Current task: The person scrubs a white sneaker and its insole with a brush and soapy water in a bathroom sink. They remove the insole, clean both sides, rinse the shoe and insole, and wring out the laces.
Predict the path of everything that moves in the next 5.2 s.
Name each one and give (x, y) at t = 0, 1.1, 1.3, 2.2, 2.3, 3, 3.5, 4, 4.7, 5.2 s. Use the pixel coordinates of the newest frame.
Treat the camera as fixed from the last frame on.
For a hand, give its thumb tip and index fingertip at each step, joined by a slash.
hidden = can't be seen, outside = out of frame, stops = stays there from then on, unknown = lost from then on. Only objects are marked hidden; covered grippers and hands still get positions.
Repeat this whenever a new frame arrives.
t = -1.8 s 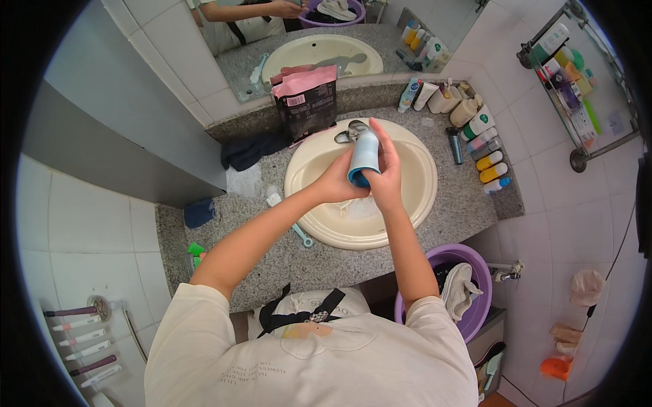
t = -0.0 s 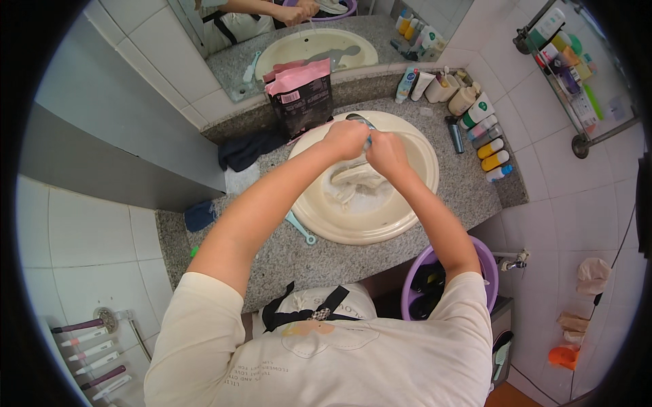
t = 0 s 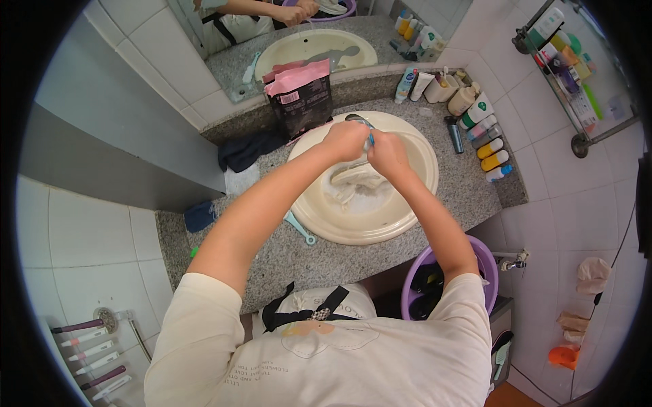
light blue insole with bright blue underside: (370, 141) (352, 146) (335, 157) (252, 232) (253, 232) (255, 233) (259, 237) (273, 242) (291, 242) (297, 244)
light teal scrub brush: (295, 224) (295, 224) (295, 224) (295, 224) (283, 207) (379, 206) (371, 208) (380, 197) (307, 251) (287, 249)
left hand: (352, 148)/(359, 141) (312, 130)/(324, 132) (278, 140)/(291, 142) (284, 256)/(264, 237) (282, 257)/(267, 239) (237, 233)/(221, 224) (238, 227)/(240, 224) (243, 234)/(252, 231) (264, 243)/(269, 245) (267, 243)/(271, 245)
right hand: (373, 144)/(369, 138) (399, 156)/(397, 149) (384, 164)/(381, 161) (294, 208)/(296, 191) (287, 214)/(286, 197) (384, 212)/(388, 206) (375, 207)/(374, 211) (375, 203)/(376, 197) (316, 265)/(309, 251) (295, 264)/(288, 249)

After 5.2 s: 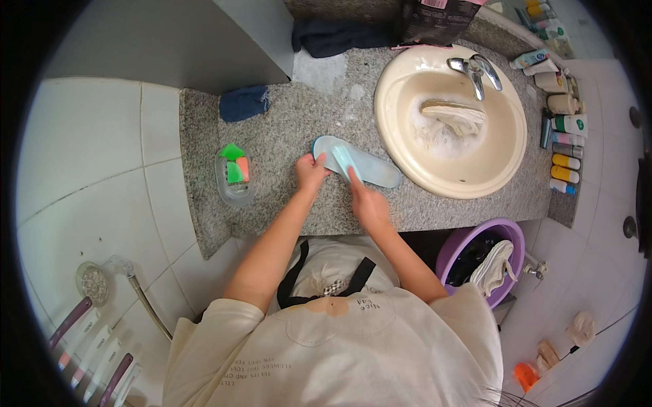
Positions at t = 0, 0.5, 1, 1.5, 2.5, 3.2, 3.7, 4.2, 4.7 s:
light blue insole with bright blue underside: (358, 164) (353, 162) (356, 165) (356, 154) (353, 140) (350, 141) (350, 141) (344, 143) (342, 146)
light teal scrub brush: (348, 169) (330, 153) (344, 180) (335, 148) (334, 152) (334, 165) (333, 156) (346, 134) (372, 140)
left hand: (323, 154)/(327, 157) (321, 154)/(325, 154) (321, 158)/(323, 161) (320, 154)/(325, 157) (319, 157)/(326, 161) (318, 157)/(323, 158) (320, 158)/(323, 158) (313, 158)/(316, 155) (321, 176)/(321, 159)
right hand: (355, 190)/(353, 170) (341, 177)/(338, 157) (349, 198)/(347, 173) (340, 173)/(340, 148) (338, 182)/(338, 158) (337, 187)/(336, 164) (335, 178)/(335, 155) (346, 152)/(347, 132) (364, 169)/(365, 146)

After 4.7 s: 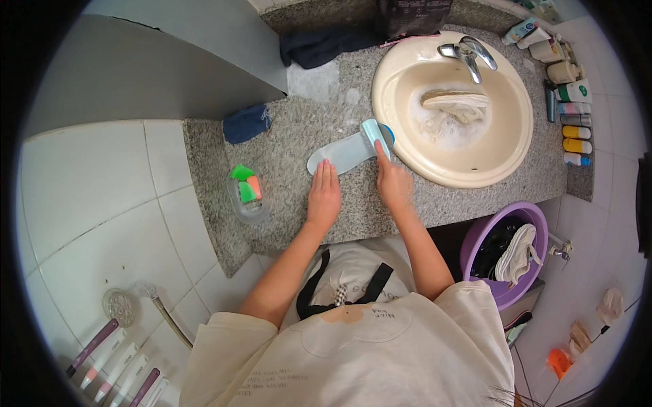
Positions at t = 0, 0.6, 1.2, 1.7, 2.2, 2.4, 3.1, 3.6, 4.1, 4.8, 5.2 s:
light blue insole with bright blue underside: (349, 152) (352, 150) (355, 148) (346, 147) (346, 147) (346, 146) (344, 146) (344, 148) (344, 147) (337, 153) (336, 153)
light teal scrub brush: (377, 141) (379, 145) (336, 174) (366, 137) (335, 171) (323, 182) (322, 177) (355, 147) (364, 161) (368, 147) (365, 137)
left hand: (333, 184)/(330, 167) (330, 186)/(330, 169) (317, 165)/(314, 162) (311, 170)/(309, 166) (311, 169)/(309, 165) (310, 171)/(307, 167) (309, 171)/(307, 166) (308, 170)/(305, 166) (308, 170)/(306, 166) (334, 186)/(325, 165) (332, 186)/(324, 167)
right hand: (373, 172)/(370, 148) (373, 184)/(369, 157) (339, 200)/(335, 178) (359, 169)/(360, 144) (351, 186)/(344, 162) (335, 207)/(325, 183) (340, 201)/(327, 177) (343, 193)/(336, 170) (368, 197)/(361, 169) (372, 173)/(370, 149) (366, 172)/(367, 142)

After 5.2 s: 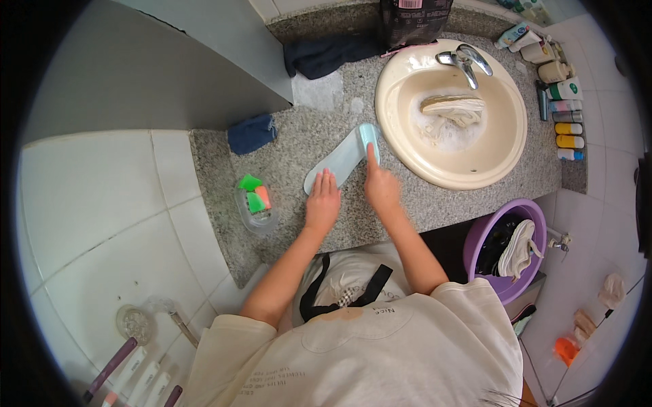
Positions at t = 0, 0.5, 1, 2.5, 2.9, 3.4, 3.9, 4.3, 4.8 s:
light teal scrub brush: (370, 144) (349, 176) (371, 144) (399, 153) (482, 160) (371, 150) (343, 184) (350, 161) (346, 170)
left hand: (338, 194)/(330, 176) (338, 192)/(330, 174) (332, 191)/(329, 175) (319, 204)/(318, 186) (320, 205)/(321, 189) (319, 209)/(319, 191) (314, 215)/(314, 196) stops
right hand: (371, 179)/(372, 149) (360, 202)/(354, 175) (378, 159)/(378, 141) (403, 182)/(405, 159) (483, 175)/(486, 161) (378, 182)/(380, 159) (370, 208)/(361, 184) (376, 188)/(365, 161) (363, 202)/(355, 177)

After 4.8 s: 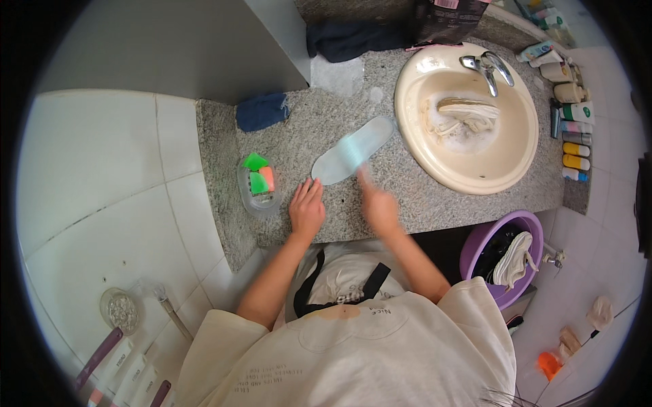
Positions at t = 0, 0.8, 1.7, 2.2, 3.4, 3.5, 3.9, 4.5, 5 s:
light blue insole with bright blue underside: (351, 151) (351, 151) (359, 142) (435, 141) (464, 145) (459, 142) (453, 135) (444, 144) (438, 146)
light teal scrub brush: (356, 159) (346, 176) (525, 173) (533, 183) stops
left hand: (317, 199)/(320, 184) (313, 198)/(317, 187) (346, 172)/(341, 138) (440, 142)/(450, 129) (439, 142)/(436, 138) (438, 139)/(434, 137) (438, 141)/(439, 123) (405, 155)/(406, 139) (417, 166)/(418, 149)
right hand: (369, 194)/(364, 167) (372, 206)/(362, 179) (520, 182)/(518, 179) (457, 152)/(462, 131) (471, 145)/(474, 143) (473, 141)/(479, 138) (450, 139)/(455, 133) (441, 138)/(459, 133) (431, 144)/(448, 133)

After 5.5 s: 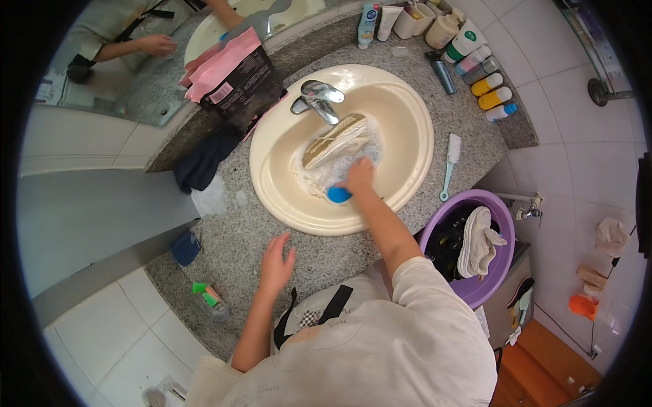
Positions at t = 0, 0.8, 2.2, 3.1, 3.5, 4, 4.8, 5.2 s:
light blue insole with bright blue underside: (350, 179) (347, 181) (381, 147) (369, 99) (367, 103) (364, 139) (314, 214) (291, 225)
left hand: (291, 250)/(286, 236) (300, 255)/(295, 241) (356, 138)/(364, 126) (356, 107)/(356, 105) (354, 107)/(355, 103) (355, 161)/(355, 130) (283, 238)/(280, 226) (245, 249)/(255, 238)
right hand: (342, 183)/(358, 163) (339, 190)/(355, 169) (403, 138)/(372, 120) (365, 107)/(368, 107) (368, 109)/(372, 109) (385, 131)/(379, 117) (341, 192)/(337, 189) (336, 192)/(325, 198)

